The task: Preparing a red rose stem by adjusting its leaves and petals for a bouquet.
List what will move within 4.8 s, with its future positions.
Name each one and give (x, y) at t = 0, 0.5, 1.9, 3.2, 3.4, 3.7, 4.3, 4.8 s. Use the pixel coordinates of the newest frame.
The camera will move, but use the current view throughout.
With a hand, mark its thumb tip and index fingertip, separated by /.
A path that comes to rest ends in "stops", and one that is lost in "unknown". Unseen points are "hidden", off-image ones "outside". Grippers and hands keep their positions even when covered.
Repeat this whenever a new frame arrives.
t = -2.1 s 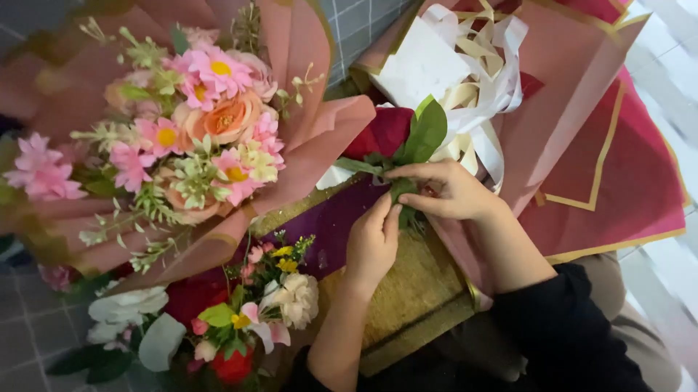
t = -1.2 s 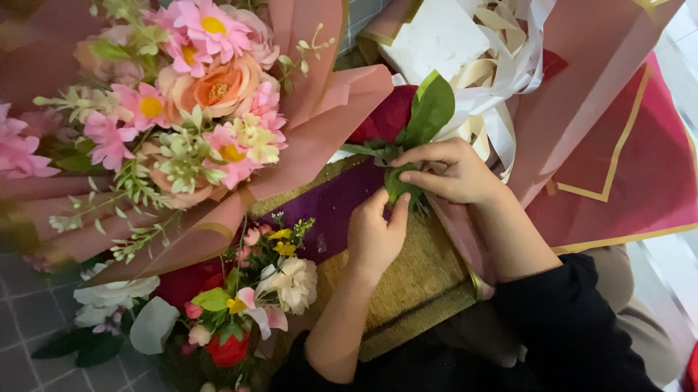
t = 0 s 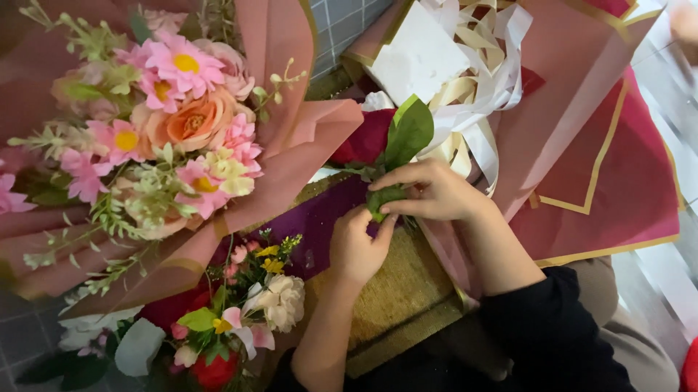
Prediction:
left hand: (390, 213)/(385, 224) (385, 211)/(385, 225) (392, 217)/(393, 222) (400, 231)/(396, 237) (384, 201)/(381, 230) (386, 199)/(380, 234) (376, 184)/(381, 230) (381, 193)/(393, 217)
right hand: (381, 205)/(370, 188) (388, 212)/(375, 177) (389, 212)/(376, 193) (396, 211)/(376, 198) (397, 208)/(379, 193) (396, 214)/(378, 198) (383, 194)/(371, 186) (388, 201)/(376, 174)

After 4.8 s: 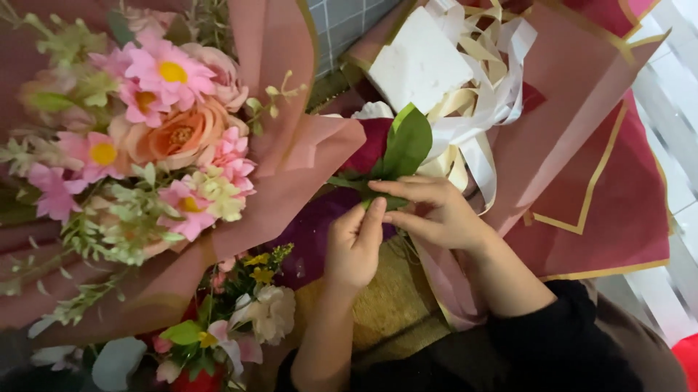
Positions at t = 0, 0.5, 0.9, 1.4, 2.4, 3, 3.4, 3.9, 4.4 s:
left hand: (376, 207)/(388, 232) (383, 208)/(394, 232) (378, 197)/(383, 247) (393, 201)/(409, 230) (408, 216)/(412, 222) (418, 219)/(415, 226) (419, 218)/(401, 237) (406, 220)/(391, 247) (409, 212)/(395, 201)
right hand: (384, 217)/(372, 189) (395, 211)/(383, 187) (390, 200)/(382, 185) (401, 203)/(396, 178) (416, 223)/(398, 169) (426, 216)/(398, 190) (427, 211)/(395, 186) (418, 208)/(395, 190) (415, 219)/(392, 183)

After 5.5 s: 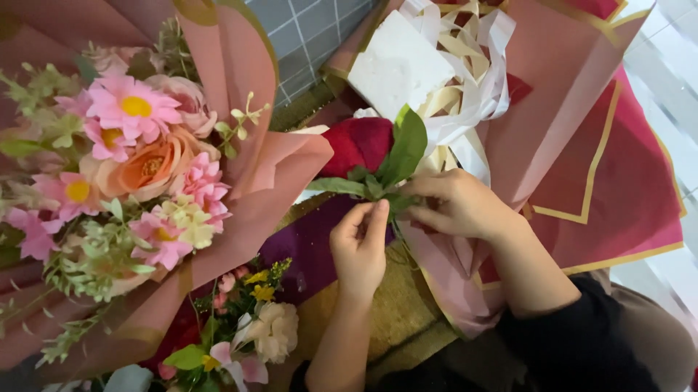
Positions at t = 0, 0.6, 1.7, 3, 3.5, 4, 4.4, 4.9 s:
red rose with green leaves: (374, 169) (361, 172) (374, 185) (367, 181) (371, 183) (366, 185) (366, 183) (374, 186)
left hand: (382, 205)/(392, 216) (369, 202)/(379, 210) (378, 207)/(387, 186) (384, 205)/(383, 188) (386, 205)/(393, 197) (378, 204)/(385, 196) (378, 207)/(382, 190) (401, 208)/(397, 195)
right hand: (410, 208)/(404, 203) (409, 222)/(402, 231) (405, 200)/(399, 212) (388, 200)/(381, 189) (392, 195)/(389, 192) (386, 198)/(384, 194) (385, 201)/(384, 197) (391, 211)/(394, 208)

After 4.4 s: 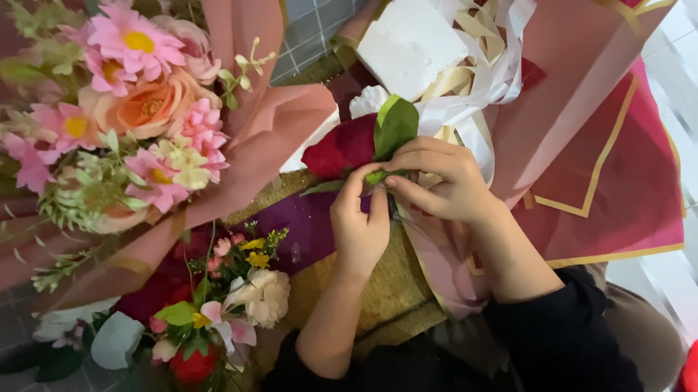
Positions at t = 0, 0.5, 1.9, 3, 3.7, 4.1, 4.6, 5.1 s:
red rose with green leaves: (368, 156) (375, 159) (357, 166) (366, 159) (353, 189) (354, 195) (365, 221) (388, 140)
left hand: (377, 182)/(383, 164) (400, 184)/(397, 170) (392, 202)/(378, 182) (383, 195)/(391, 180) (382, 223)/(370, 213) (395, 228)/(378, 222) (418, 259)/(422, 271) (421, 229)/(402, 235)
right hand: (385, 174)/(384, 170) (390, 185)/(393, 182) (375, 190)/(372, 182) (390, 197)/(380, 177) (406, 190)/(398, 176) (417, 177)/(410, 169) (419, 223)/(399, 221) (417, 182)/(419, 158)

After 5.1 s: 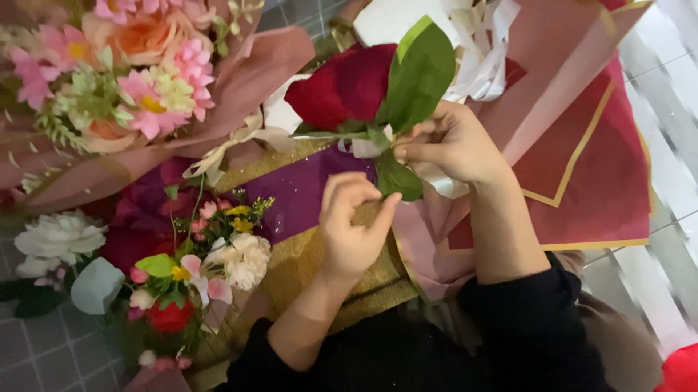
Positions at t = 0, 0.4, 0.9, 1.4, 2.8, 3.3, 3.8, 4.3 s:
red rose with green leaves: (373, 111) (388, 87) (383, 91) (381, 90) (378, 116) (375, 109) (384, 99) (372, 112)
left hand: (396, 195)/(378, 198) (397, 178)/(386, 156) (389, 174)/(373, 148) (386, 166)/(401, 156) (380, 159)/(383, 166) (391, 159)/(396, 156) (394, 161)/(399, 160) (382, 151)/(390, 153)
right hand: (399, 156)/(402, 132) (394, 136)/(409, 124) (395, 128)/(411, 121) (402, 122)/(403, 118) (387, 143)/(396, 122) (379, 148)/(384, 117) (377, 146)/(380, 107) (376, 146)/(374, 109)

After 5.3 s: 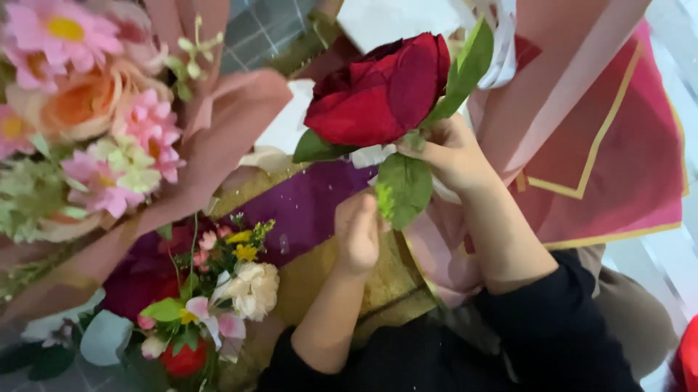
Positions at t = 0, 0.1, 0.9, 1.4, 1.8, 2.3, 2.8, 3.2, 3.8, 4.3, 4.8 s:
red rose with green leaves: (395, 115) (403, 106) (418, 89) (424, 84) (415, 72) (413, 71) (406, 89) (396, 93) (409, 94) (398, 102) (403, 99)
left hand: (370, 200)/(387, 221) (344, 188)/(374, 213) (411, 191)/(408, 193) (424, 187)/(420, 192) (422, 189)/(423, 191) (444, 201)/(434, 196) (413, 178)/(412, 177) (408, 188)/(413, 194) (431, 201)/(422, 225) (424, 194)/(420, 219) (419, 184)/(416, 206)
right hand: (390, 151)/(391, 118) (408, 136)/(404, 115) (420, 130)/(435, 139) (419, 123)/(413, 120) (417, 123)/(409, 129) (414, 120)/(405, 125) (397, 142)/(396, 134) (406, 128)/(395, 139) (426, 134)/(401, 138) (411, 119)/(389, 133) (429, 142)/(431, 145)

